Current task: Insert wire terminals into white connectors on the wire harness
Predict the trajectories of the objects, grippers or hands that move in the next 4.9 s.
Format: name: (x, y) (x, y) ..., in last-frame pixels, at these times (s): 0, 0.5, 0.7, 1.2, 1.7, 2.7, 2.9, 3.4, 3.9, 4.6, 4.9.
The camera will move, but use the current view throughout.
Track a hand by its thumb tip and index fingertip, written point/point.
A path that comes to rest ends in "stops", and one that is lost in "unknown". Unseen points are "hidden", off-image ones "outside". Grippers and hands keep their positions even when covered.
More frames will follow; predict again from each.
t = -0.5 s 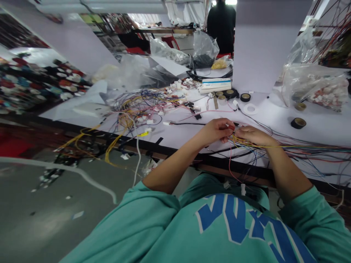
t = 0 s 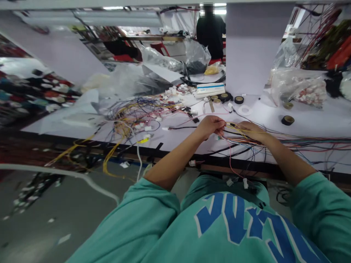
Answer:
left hand: (226, 124)/(225, 126) (229, 126)/(227, 126) (228, 127)/(228, 125) (227, 124)/(227, 125) (227, 124)/(226, 125) (227, 125)/(222, 127) (226, 126)/(225, 125) (225, 132)/(224, 126) (225, 127)/(225, 119) (254, 123)/(251, 127) (254, 124)/(252, 129)
right hand: (236, 128)/(236, 132) (233, 128)/(231, 124) (230, 126)/(228, 128) (230, 129)/(229, 134) (229, 128)/(227, 134) (226, 130)/(227, 135) (226, 130)/(226, 134) (227, 130)/(226, 135) (231, 123)/(232, 126) (245, 111)/(244, 116) (247, 110)/(247, 116)

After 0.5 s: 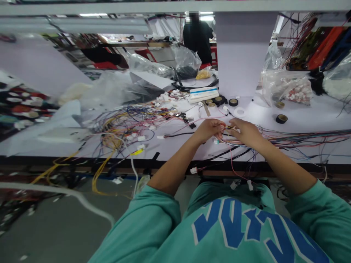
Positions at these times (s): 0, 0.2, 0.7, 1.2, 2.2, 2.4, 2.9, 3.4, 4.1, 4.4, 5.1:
multicolored wire harness: (244, 141) (242, 140) (243, 139) (243, 140) (244, 141) (244, 140) (242, 141) (244, 141) (253, 140) stops
left hand: (227, 129)/(225, 128) (227, 130)/(226, 128) (226, 127)/(225, 128) (225, 127)/(224, 128) (225, 127)/(221, 130) (225, 129)/(223, 127) (224, 135)/(223, 129) (224, 130)/(223, 122) (251, 123)/(249, 127) (251, 125)/(250, 130) (250, 125)/(250, 131)
right hand: (231, 130)/(229, 126) (228, 128)/(226, 131) (229, 132)/(228, 136) (228, 131)/(226, 137) (224, 133)/(226, 137) (224, 133)/(224, 137) (225, 132)/(225, 137) (229, 125)/(230, 129) (241, 113)/(241, 117) (243, 112)/(244, 117) (246, 112)/(247, 114)

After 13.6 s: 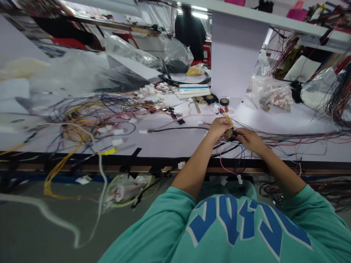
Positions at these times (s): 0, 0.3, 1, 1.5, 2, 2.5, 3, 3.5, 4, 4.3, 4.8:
black tape roll: (230, 134) (230, 132) (235, 128) (232, 130) (231, 132) (228, 135) (230, 137) (236, 135) (236, 133) (238, 135) (240, 138)
left hand: (233, 126)/(232, 126) (229, 125)/(228, 126) (230, 124)/(230, 125) (232, 123)/(232, 125) (235, 128)/(232, 130) (231, 128)/(230, 132) (231, 128)/(229, 132) (231, 127)/(231, 132) (235, 131)/(236, 132) (241, 130)/(239, 131) (236, 138)/(237, 140)
right hand: (238, 137)/(234, 134) (234, 138)/(231, 132) (236, 128)/(232, 126) (233, 129)/(233, 131) (232, 134)/(233, 133) (232, 134)/(233, 134) (233, 134)/(232, 134) (237, 141)/(232, 136) (235, 133)/(233, 134) (235, 135)/(234, 133) (244, 149)/(233, 147)

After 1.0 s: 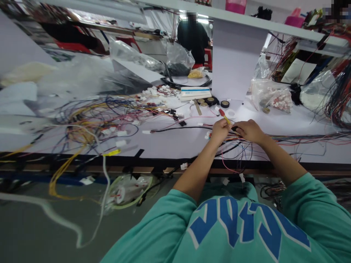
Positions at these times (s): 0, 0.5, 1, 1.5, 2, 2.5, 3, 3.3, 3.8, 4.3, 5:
multicolored wire harness: (240, 138) (241, 138) (241, 139) (240, 139) (239, 140) (239, 139) (241, 140) (243, 141) (243, 146) (242, 145) (248, 146)
black tape roll: (236, 129) (233, 132) (232, 134) (229, 136) (231, 138) (237, 136) (237, 135) (239, 136) (241, 139) (244, 142) hidden
left hand: (231, 126)/(231, 127) (233, 125)/(233, 127) (236, 130)/(233, 131) (232, 129)/(231, 134) (232, 129)/(230, 134) (232, 129)/(232, 133) (236, 132)/(237, 134) (241, 131)/(240, 132) (236, 139)/(238, 142) (234, 139)/(235, 146) (241, 139)/(242, 139)
right hand: (237, 130)/(233, 127) (234, 131)/(233, 133) (233, 136)/(233, 135) (233, 135)/(234, 135) (234, 135)/(232, 135) (238, 142)/(233, 137) (236, 135)/(234, 136) (236, 136)/(235, 135) (245, 150)/(234, 148) (241, 147)/(240, 141) (239, 141)/(238, 141)

